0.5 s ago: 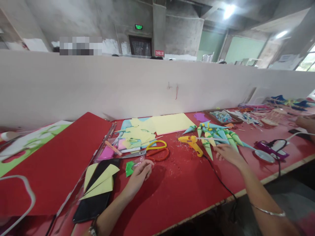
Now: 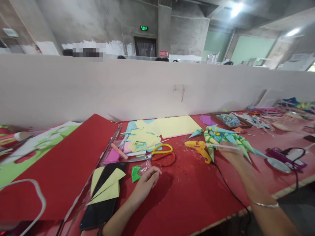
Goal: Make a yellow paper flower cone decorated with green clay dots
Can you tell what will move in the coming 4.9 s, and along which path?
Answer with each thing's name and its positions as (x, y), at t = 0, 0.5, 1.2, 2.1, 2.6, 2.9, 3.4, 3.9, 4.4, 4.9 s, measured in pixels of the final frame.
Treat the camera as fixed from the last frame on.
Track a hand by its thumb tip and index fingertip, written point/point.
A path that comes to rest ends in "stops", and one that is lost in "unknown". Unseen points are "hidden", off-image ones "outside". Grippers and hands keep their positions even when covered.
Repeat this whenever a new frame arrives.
small clear bag of green clay: (140, 171) (140, 171) (140, 171) (148, 170) (148, 171) (147, 173) (148, 173) (146, 179) (146, 172) (143, 173)
small lump of green clay: hidden (157, 175) (151, 177) (163, 163) (158, 167) (151, 175) hidden hidden hidden hidden
left hand: (161, 171)/(160, 176) (163, 175)/(163, 175) (154, 167)/(154, 183) (154, 176)/(150, 164) (156, 180)/(151, 164) (157, 181)/(152, 167) (155, 180)/(152, 168) (154, 178)/(150, 169) (144, 174)/(147, 160) (149, 176)/(148, 160)

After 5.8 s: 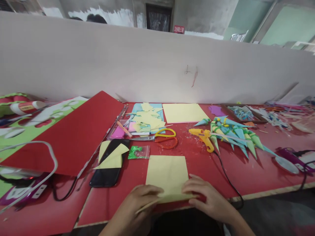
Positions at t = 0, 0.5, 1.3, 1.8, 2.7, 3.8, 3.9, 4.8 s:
yellow paper sheet: (167, 177) (166, 175) (167, 173) stops
left hand: (155, 205)/(165, 199) (157, 184)/(150, 166) unknown
right hand: (189, 200)/(183, 196) (184, 171)/(188, 184) (185, 165)/(186, 173) (186, 166)/(187, 172) (186, 165)/(187, 161) (186, 163)/(187, 160) (187, 164)/(186, 159) (186, 197)/(176, 189)

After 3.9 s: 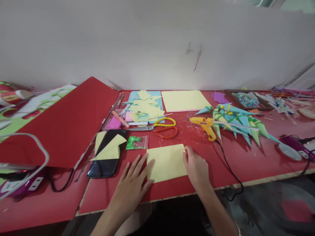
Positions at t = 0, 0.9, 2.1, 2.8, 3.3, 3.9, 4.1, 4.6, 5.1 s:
yellow paper sheet: (167, 163) (168, 163) (166, 177) (164, 204) (166, 202) (168, 200) (166, 188) (163, 164) (162, 191)
left hand: (151, 178)/(155, 161) (148, 180)/(152, 161) (152, 202)/(163, 182) (163, 188)/(158, 198) unknown
right hand: (186, 154)/(186, 149) (185, 186)/(175, 179) (172, 196)/(167, 191) (175, 185)/(168, 184) (192, 161)/(188, 162) (169, 181)/(169, 183) (182, 169)/(178, 172) (181, 155)/(179, 154) (155, 205)/(159, 180)

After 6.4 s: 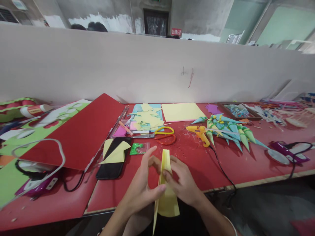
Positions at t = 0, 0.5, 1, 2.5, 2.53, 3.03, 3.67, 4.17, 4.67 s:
yellow paper sheet: (167, 186) (158, 167) (169, 179) (178, 160) (178, 160) (179, 161) (178, 164) (196, 157) (179, 170)
yellow paper half sheet: hidden hidden hidden (147, 164) (147, 164) (146, 163) (144, 168) (123, 161) hidden
left hand: (165, 179)/(156, 149) (148, 155)/(150, 142) (152, 151)/(152, 156) (138, 158)/(139, 168) (137, 158)/(138, 169) (139, 162)/(140, 162) (134, 165)/(131, 178) (113, 161)/(117, 168) unknown
right hand: (164, 172)/(160, 174) (173, 177)/(166, 179) (181, 160)/(178, 164) (187, 156)/(183, 159) (187, 155)/(183, 160) (188, 156)/(185, 156) (185, 159)/(180, 160) (202, 154)/(197, 155) (186, 164)/(186, 171)

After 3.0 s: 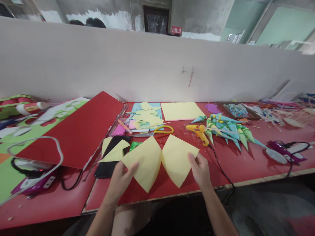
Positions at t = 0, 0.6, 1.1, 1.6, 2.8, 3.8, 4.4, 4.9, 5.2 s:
yellow paper sheet: (179, 160) (177, 163) (195, 156) (178, 169) (173, 169) (170, 167) (168, 165) stops
yellow paper half sheet: (145, 162) (143, 167) (122, 160) hidden (165, 127) stops
left hand: (138, 161)/(139, 161) (133, 163)/(130, 177) (112, 160)/(116, 167) unknown
right hand: (188, 155)/(184, 155) (185, 158)/(180, 159) (202, 153)/(196, 154) (185, 163)/(185, 170) (185, 159)/(184, 148) (181, 175)/(179, 179) (168, 162)/(173, 166) (166, 160)/(172, 163) (167, 159)/(172, 163)

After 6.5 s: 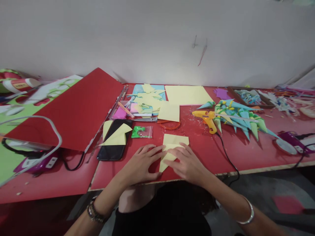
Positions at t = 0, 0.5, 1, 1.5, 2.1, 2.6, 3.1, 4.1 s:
yellow paper sheet: (172, 149) (172, 150) (172, 149) (172, 147) (166, 162) (168, 163) (166, 164) (166, 159)
left hand: (160, 173)/(167, 152) (158, 173)/(167, 152) (158, 172)/(167, 151) (169, 175)/(176, 153) (163, 182)/(168, 165) (158, 176)/(168, 176) (157, 174)/(159, 171) (149, 168)/(146, 173)
right hand: (171, 165)/(164, 161) (180, 172)/(171, 162) (196, 154)/(191, 145) (177, 164)/(174, 149) (177, 184)/(168, 164) (177, 178)/(170, 169) (173, 173)/(167, 169) (170, 162)/(179, 169)

